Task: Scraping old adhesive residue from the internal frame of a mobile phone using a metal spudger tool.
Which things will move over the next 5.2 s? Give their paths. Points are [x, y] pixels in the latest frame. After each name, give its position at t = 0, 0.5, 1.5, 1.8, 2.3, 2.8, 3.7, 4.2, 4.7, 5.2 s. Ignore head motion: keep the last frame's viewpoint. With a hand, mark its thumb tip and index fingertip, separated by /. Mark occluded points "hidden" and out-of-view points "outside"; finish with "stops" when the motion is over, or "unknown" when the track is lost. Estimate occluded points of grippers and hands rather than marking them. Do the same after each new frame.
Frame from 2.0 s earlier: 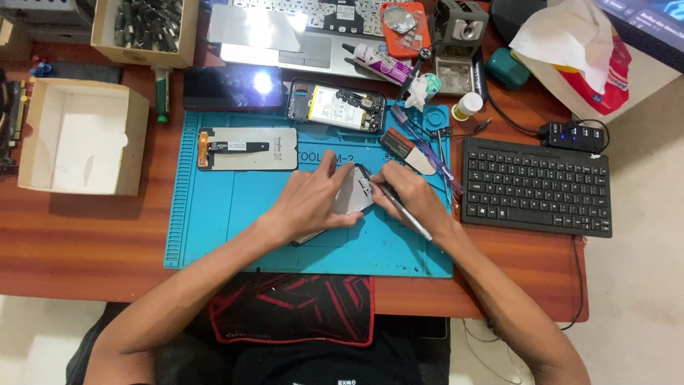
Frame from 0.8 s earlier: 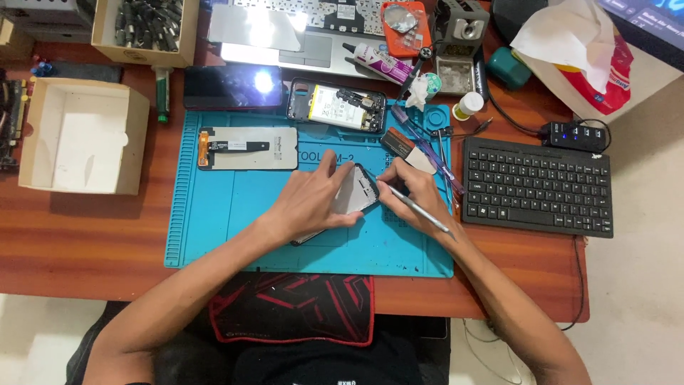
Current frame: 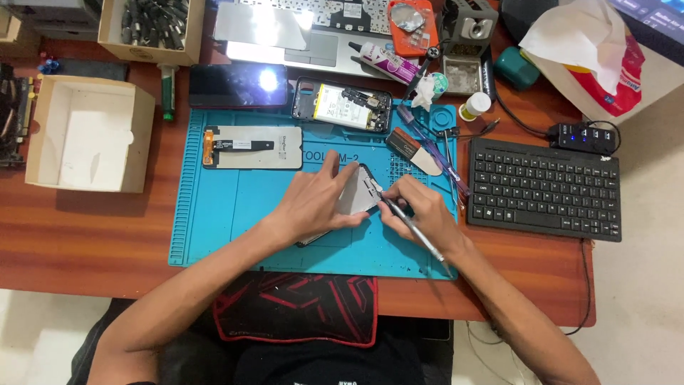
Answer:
black phone frame with grey plate: [341, 202] [341, 203] [338, 201] [338, 200] [342, 205] [361, 152] [343, 156] [334, 162] [327, 166] [323, 168]
silver metal spudger: [411, 226] [412, 233] [409, 212] [410, 197] [417, 195] [459, 186] [406, 203] [395, 202] [399, 204] [411, 198]
left hand: [366, 216]/[355, 167] [369, 215]/[354, 167] [367, 214]/[352, 166] [363, 213]/[352, 166] [361, 226]/[356, 172] [370, 183]/[307, 128] [347, 170]/[324, 125] [347, 169]/[337, 150] [340, 173]/[334, 151] [334, 174]/[330, 156]
right hand: [381, 202]/[386, 200] [381, 202]/[385, 205] [375, 186]/[379, 186] [377, 181]/[378, 179] [387, 170]/[382, 166] [420, 151]/[416, 146] [388, 170]/[390, 173] [377, 183]/[384, 184] [382, 177]/[386, 181] [387, 172]/[393, 180]

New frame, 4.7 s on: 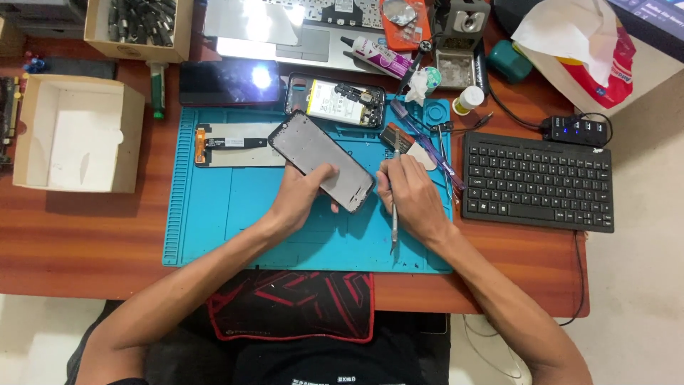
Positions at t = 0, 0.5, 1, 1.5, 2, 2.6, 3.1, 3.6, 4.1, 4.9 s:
black phone frame with grey plate: [322, 163] [317, 164] [310, 156] [317, 162] [311, 148] stops
silver metal spudger: [394, 199] [406, 193] [412, 211] [403, 216] [395, 219] [402, 211] [394, 223] [394, 223] [392, 223] [401, 221]
left hand: [335, 169]/[329, 147] [329, 170]/[324, 152] [336, 169]/[326, 150] [332, 168]/[331, 153] [327, 156]/[325, 139] [328, 149]/[329, 144] [337, 158]/[331, 149] [341, 162]/[335, 152] [338, 159]/[334, 145] [335, 164]/[332, 150]
right hand: [377, 173]/[381, 176] [382, 167]/[389, 175] [382, 188]/[382, 185] [373, 193]/[376, 191] [370, 191]/[372, 192] [370, 185]/[373, 190] [365, 195]/[368, 191] [368, 194]/[370, 193] [368, 194]/[369, 194] [372, 193]/[373, 191]

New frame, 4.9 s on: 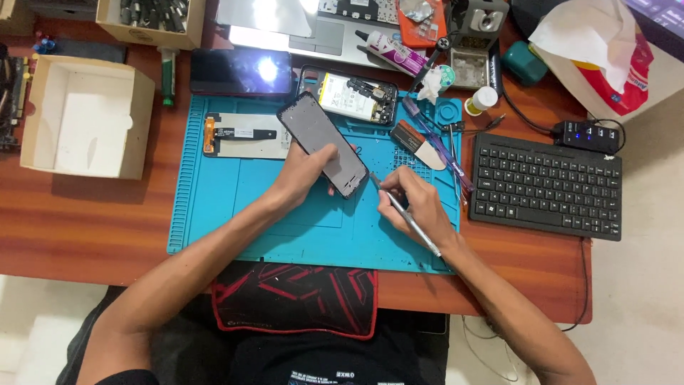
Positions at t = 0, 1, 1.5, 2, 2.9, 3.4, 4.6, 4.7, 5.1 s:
silver metal spudger: [409, 220] [406, 215] [408, 228] [402, 224] [409, 233] [402, 232] [400, 236] stops
left hand: [347, 160]/[344, 146] [347, 153]/[344, 141] [349, 158]/[346, 144] [342, 154]/[340, 142] [345, 158]/[337, 143] [343, 150]/[332, 132] stops
right hand: [381, 191]/[383, 189] [380, 190]/[384, 194] [376, 197]/[378, 195] [374, 194]/[375, 193] [376, 202]/[379, 199] [374, 201]/[378, 205] stops

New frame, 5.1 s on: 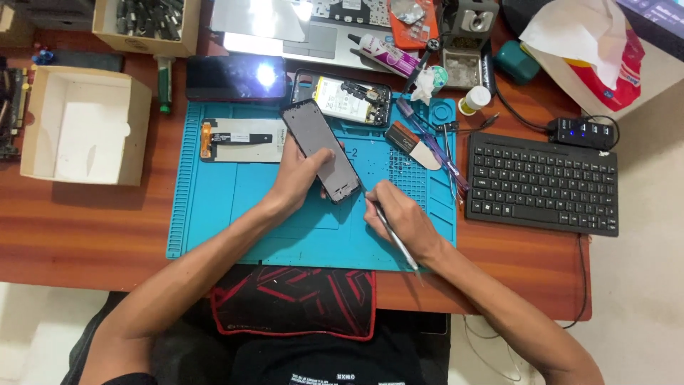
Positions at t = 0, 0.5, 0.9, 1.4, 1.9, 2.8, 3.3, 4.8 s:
silver metal spudger: [393, 236] [392, 236] [393, 235] [407, 226] [404, 233] [396, 226] stops

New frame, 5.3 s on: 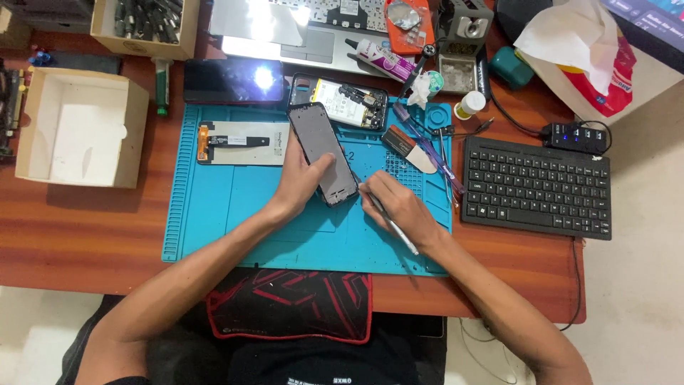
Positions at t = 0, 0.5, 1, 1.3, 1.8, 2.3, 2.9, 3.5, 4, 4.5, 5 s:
silver metal spudger: [391, 222] [397, 230] [391, 230] [387, 225] [389, 229] [388, 227] [390, 226] [390, 224] [388, 229] [388, 236] [386, 235]

